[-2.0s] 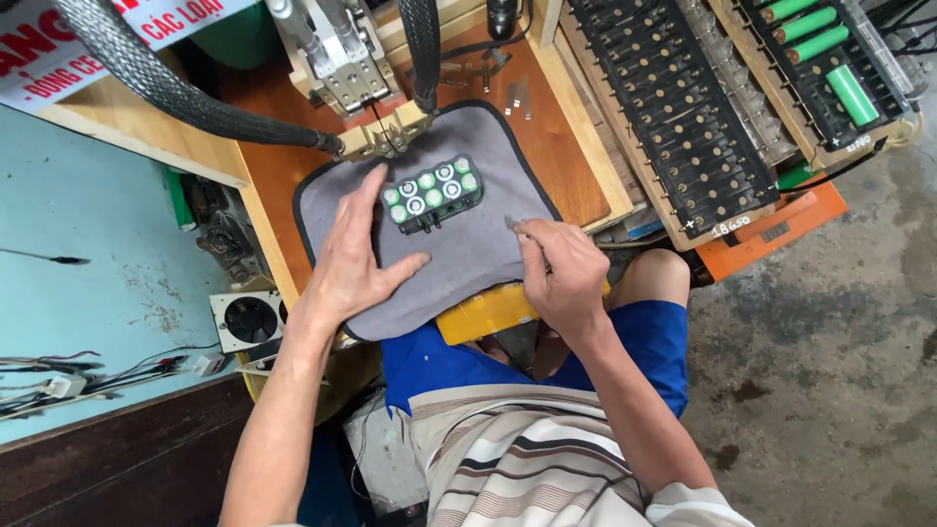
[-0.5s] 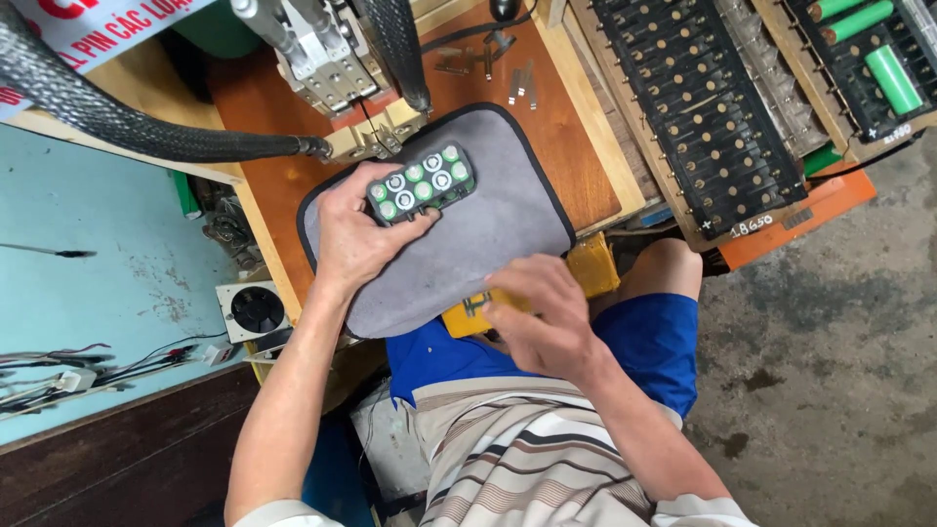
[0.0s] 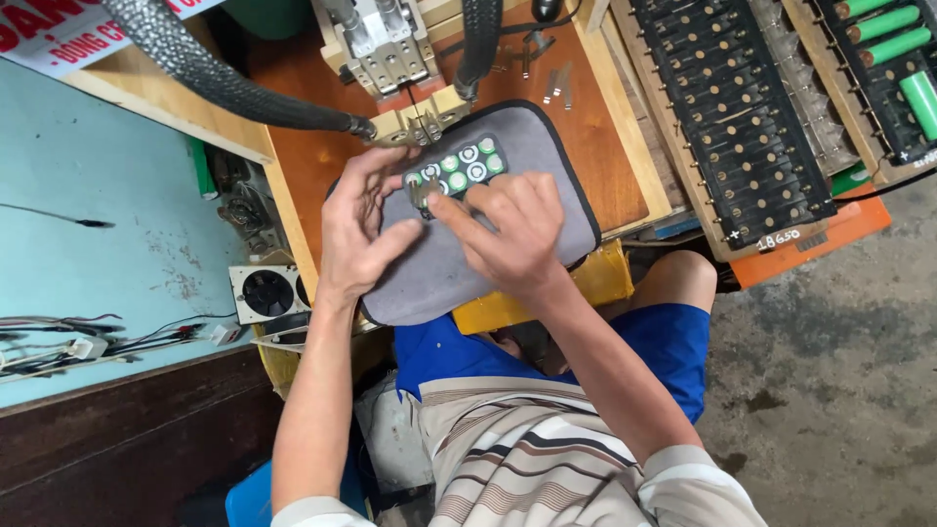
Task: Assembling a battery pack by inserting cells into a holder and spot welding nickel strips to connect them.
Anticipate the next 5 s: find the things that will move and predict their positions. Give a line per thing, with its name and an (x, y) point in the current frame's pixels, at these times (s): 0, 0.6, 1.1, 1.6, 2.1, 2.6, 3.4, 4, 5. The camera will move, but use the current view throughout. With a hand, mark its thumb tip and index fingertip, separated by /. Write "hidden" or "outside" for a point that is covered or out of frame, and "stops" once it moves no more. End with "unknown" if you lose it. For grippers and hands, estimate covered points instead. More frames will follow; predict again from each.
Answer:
battery pack of green cells in black holder: (455, 174) (453, 175) (454, 173) (454, 172) (454, 172) (453, 173) (462, 153) stops
small slotted nickel strip: (425, 190) (434, 184) (432, 182) (433, 181) (432, 181) (432, 181) (437, 161) stops
left hand: (423, 219)/(399, 150) (424, 199)/(420, 187) (429, 205)/(419, 180) (429, 207)/(420, 183) (431, 208)/(420, 182) (434, 219)/(417, 184) (438, 193)/(419, 164) stops
right hand: (444, 190)/(429, 199) (448, 204)/(444, 197) (452, 197)/(441, 193) (449, 199)/(443, 198) (449, 201)/(443, 200) (447, 200)/(443, 199) (475, 167)/(492, 109) (472, 177)/(498, 111) (446, 169)/(438, 154)

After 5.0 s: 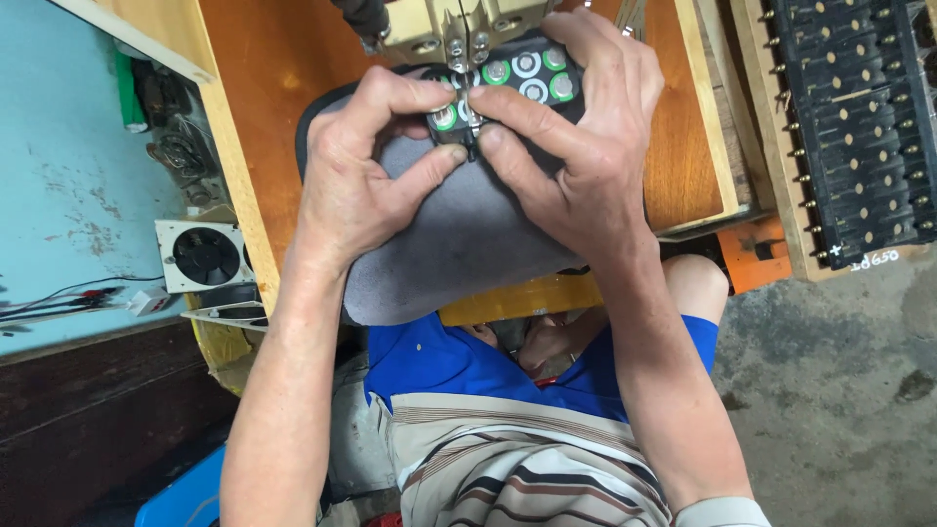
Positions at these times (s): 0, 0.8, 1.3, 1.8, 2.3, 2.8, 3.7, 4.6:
left hand: (463, 144)/(448, 99) (463, 148)/(454, 88) (465, 156)/(449, 99) (466, 156)/(451, 105) (464, 156)/(452, 105) (464, 157)/(452, 104) (472, 146)/(462, 86) (335, 92)/(300, 14)
right hand: (482, 116)/(474, 89) (665, 6)/outside unknown

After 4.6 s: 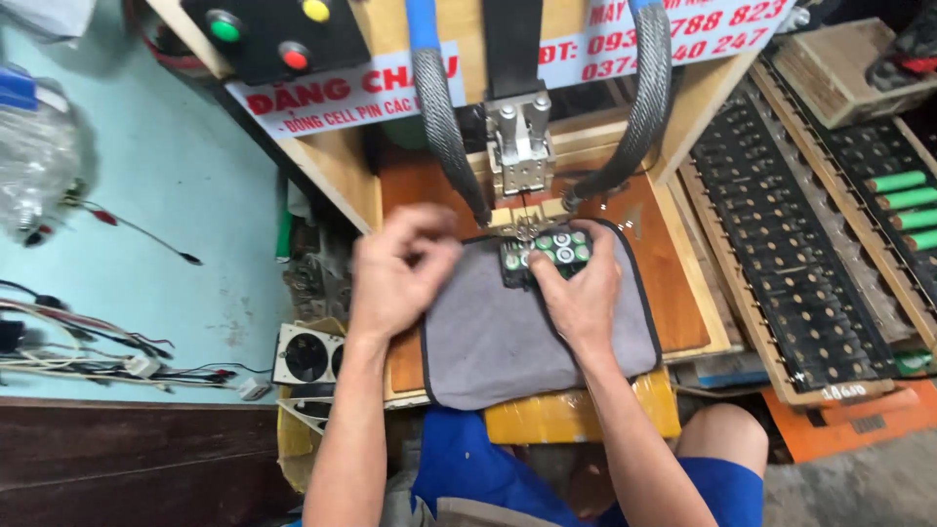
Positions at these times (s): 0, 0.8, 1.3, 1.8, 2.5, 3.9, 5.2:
battery pack of green cells in black holder: (545, 256) (544, 259) (545, 258) (546, 256) (549, 254) (547, 254) (527, 245)
left hand: (458, 247)/(451, 215) (226, 71)/(244, 83) (215, 118)/(255, 110) (498, 276)/(479, 236) (518, 276)/(519, 251) (520, 278)/(514, 251) (492, 269)/(492, 251)

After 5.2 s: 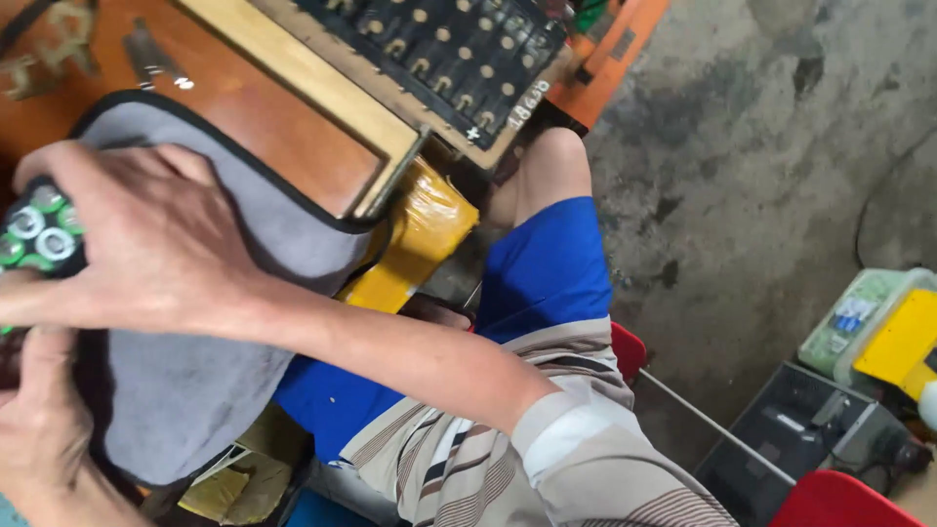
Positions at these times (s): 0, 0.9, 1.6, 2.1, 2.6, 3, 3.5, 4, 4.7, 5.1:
battery pack of green cells in black holder: (26, 249) (26, 264) outside outside outside (3, 277) (2, 277) outside outside outside
left hand: (55, 305)/(30, 277) (51, 324)/outside (18, 342)/outside (21, 341)/outside (23, 337)/outside (28, 335)/outside (26, 336)/outside (26, 338)/outside (15, 335)/outside outside
right hand: outside/(26, 184) outside outside outside outside outside outside (47, 308)/outside outside outside

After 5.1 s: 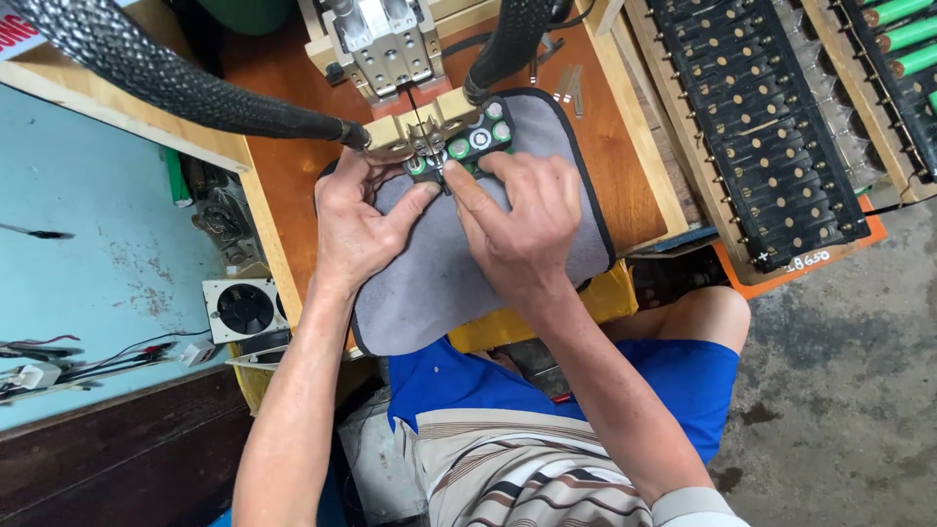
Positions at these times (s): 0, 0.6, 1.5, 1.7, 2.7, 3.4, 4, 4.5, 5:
right hand: (463, 167)/(447, 163) (454, 167)/(452, 166) (454, 177)/(439, 172) (457, 175)/(438, 169) (505, 157)/(525, 119) (500, 154)/(511, 123) stops

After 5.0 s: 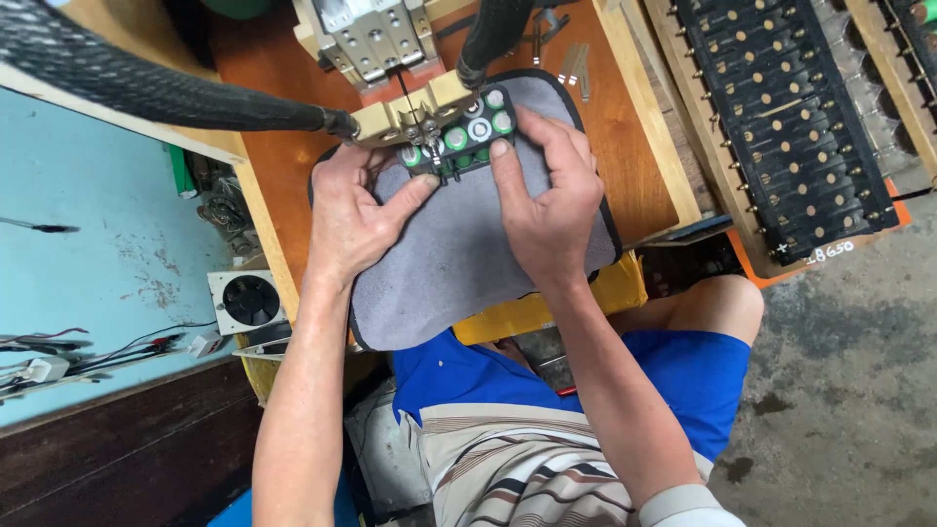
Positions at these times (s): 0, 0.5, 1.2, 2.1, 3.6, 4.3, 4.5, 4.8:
battery pack of green cells in black holder: (457, 138) (463, 148) (468, 145) (485, 147) stops
small slotted nickel strip: (432, 145) (437, 153) (441, 154) (455, 152) stops
left hand: (428, 171)/(409, 140) (442, 200)/(401, 154) (434, 190)/(426, 161) (448, 192)/(433, 165) stops
right hand: (503, 141)/(513, 108) (501, 163)/(525, 121) (487, 173)/(520, 98) (512, 172)/(534, 97) (512, 162)/(529, 92) stops

